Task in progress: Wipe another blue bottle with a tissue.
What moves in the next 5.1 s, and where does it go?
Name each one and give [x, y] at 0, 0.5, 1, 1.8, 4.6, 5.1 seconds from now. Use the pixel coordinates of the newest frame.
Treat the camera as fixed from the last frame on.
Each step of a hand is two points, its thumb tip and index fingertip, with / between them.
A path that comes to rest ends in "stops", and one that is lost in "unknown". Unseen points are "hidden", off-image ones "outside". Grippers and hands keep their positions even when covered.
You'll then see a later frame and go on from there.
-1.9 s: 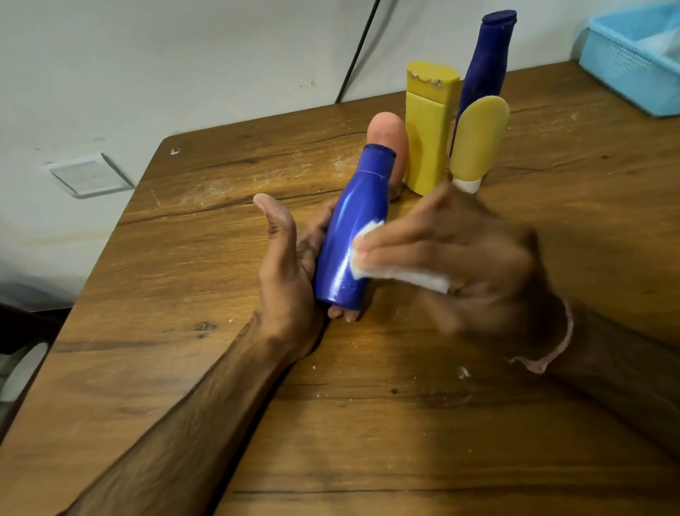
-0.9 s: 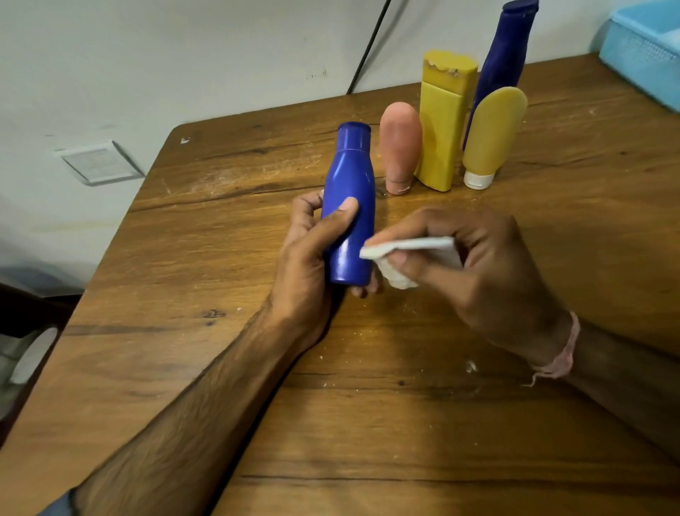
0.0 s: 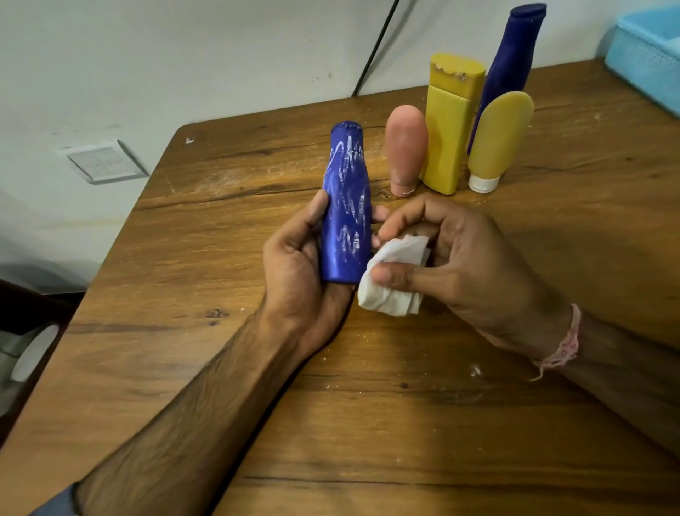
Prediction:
bright blue bottle: [346, 204] [359, 207] [369, 212] [380, 221] [379, 217] [386, 229]
white tissue: [393, 276] [383, 300] [404, 270] [404, 271] [387, 268] [432, 221]
left hand: [326, 199]/[372, 199] [341, 209]/[373, 211] [353, 213]/[379, 211] [360, 215]/[398, 216] [299, 194]/[369, 196] [300, 205]/[414, 228]
right hand: [377, 277]/[380, 244] [359, 288]/[394, 270] [376, 256]/[409, 259] [387, 241]/[426, 236] [369, 246]/[406, 246] [411, 195]/[451, 204]

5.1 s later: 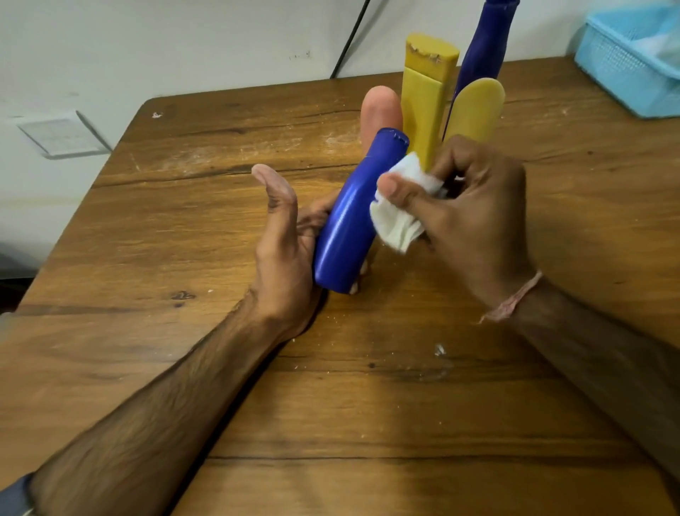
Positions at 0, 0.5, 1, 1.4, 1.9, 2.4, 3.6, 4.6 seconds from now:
bright blue bottle: [357, 211] [348, 206] [324, 194] [312, 185] [315, 184] [288, 190] [324, 179] [321, 197]
white tissue: [402, 203] [354, 269] [346, 276] [350, 281] [314, 263] [299, 207] [372, 68] [337, 129]
left hand: [269, 182]/[386, 211] [269, 165]/[379, 219] [311, 181]/[359, 200] [294, 171]/[344, 182] [301, 180]/[359, 186] [270, 156]/[350, 180] [322, 220]/[321, 162] [334, 229]/[314, 169]
right hand: [382, 176]/[421, 187] [326, 255]/[371, 255] [322, 260]/[364, 258] [329, 262]/[354, 248] [286, 237]/[318, 222] [275, 188]/[311, 183] [353, 58]/[358, 43] [319, 133]/[323, 112]

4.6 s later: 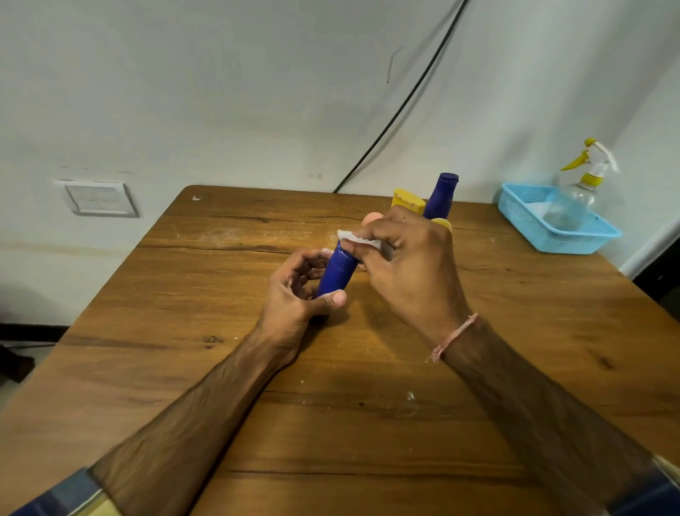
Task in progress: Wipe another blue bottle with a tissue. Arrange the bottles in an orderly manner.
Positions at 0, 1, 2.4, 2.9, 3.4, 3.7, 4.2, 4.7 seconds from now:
white tissue: [359, 240] [435, 294] hidden hidden hidden hidden hidden hidden
dark blue bottle: [440, 202] [440, 202] [440, 202] [440, 202] [440, 202] [444, 207] [439, 176] [433, 180]
left hand: [346, 299]/[333, 258] [349, 290]/[296, 255] [573, 219]/[551, 228] [580, 216]/[558, 210] [492, 159]/[495, 157] [448, 184]/[455, 173] [441, 152]/[454, 142] [428, 173]/[439, 142]
right hand: [349, 241]/[352, 230] [448, 287]/[445, 278] [582, 226]/[573, 225] [579, 222]/[569, 222] [469, 217]/[478, 196] [433, 236]/[442, 206] [431, 193]/[440, 184] [427, 200]/[436, 190]

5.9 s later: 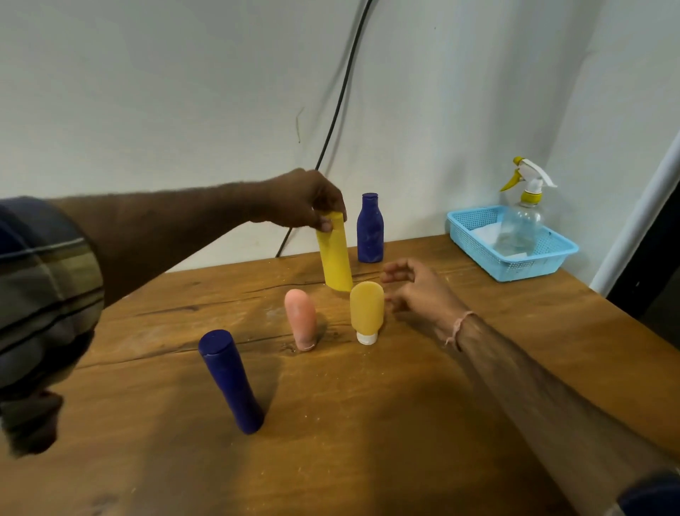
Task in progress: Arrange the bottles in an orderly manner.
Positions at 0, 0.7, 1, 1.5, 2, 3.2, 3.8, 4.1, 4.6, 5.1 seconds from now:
bright blue bottle: [233, 381] [233, 381] [233, 381] [233, 381] [233, 381] [371, 216] [350, 233] stops
dark blue bottle: [370, 229] [341, 230] [330, 233] stops
tall yellow bottle: [335, 252] [319, 236] [309, 239] stops
pink squeeze tube: [301, 319] [301, 319] [301, 319] [301, 319] [301, 319] [301, 318] [312, 283] [341, 267] [373, 253] [366, 242]
left hand: [330, 226]/[343, 217] [314, 216]/[325, 206] [303, 223]/[311, 204] [297, 233]/[307, 194] [210, 357]/[261, 320] [314, 336]/[306, 285] [332, 298]/[302, 265] [358, 286]/[332, 255] [363, 287]/[346, 257] [372, 348]/[361, 298]
right hand: [390, 297]/[386, 269] [335, 257]/[347, 239] [326, 260]/[337, 240] [324, 265]/[337, 244] [371, 269]/[380, 251] [362, 231]/[378, 219] [343, 249]/[358, 236] [355, 248]/[367, 250] [376, 260]/[383, 250] [366, 251]/[374, 243]

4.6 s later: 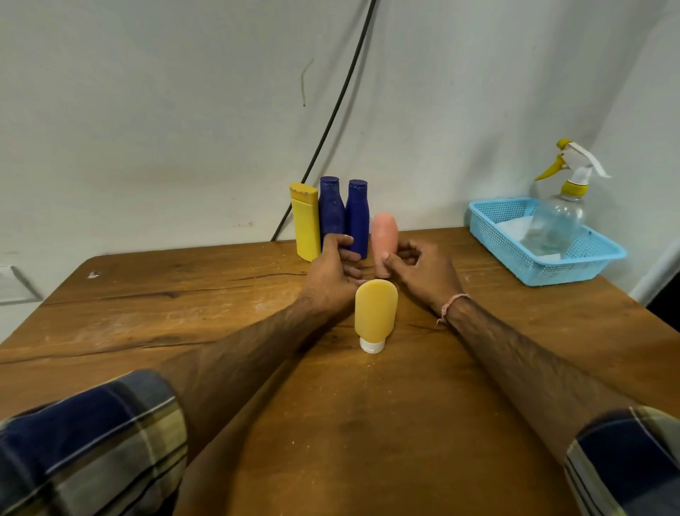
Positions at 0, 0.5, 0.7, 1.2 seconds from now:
pink squeeze tube: [384, 244] [375, 230] [378, 228] [377, 224]
yellow squeeze tube with white cap: [375, 315] [375, 315] [373, 311] [389, 259]
left hand: [369, 282]/[352, 247] [378, 359]/[367, 296] [381, 342]/[369, 286] [393, 289]/[384, 265]
right hand: [386, 252]/[395, 240] [375, 241]/[384, 232] [379, 239]/[386, 231] [386, 269]/[394, 256]

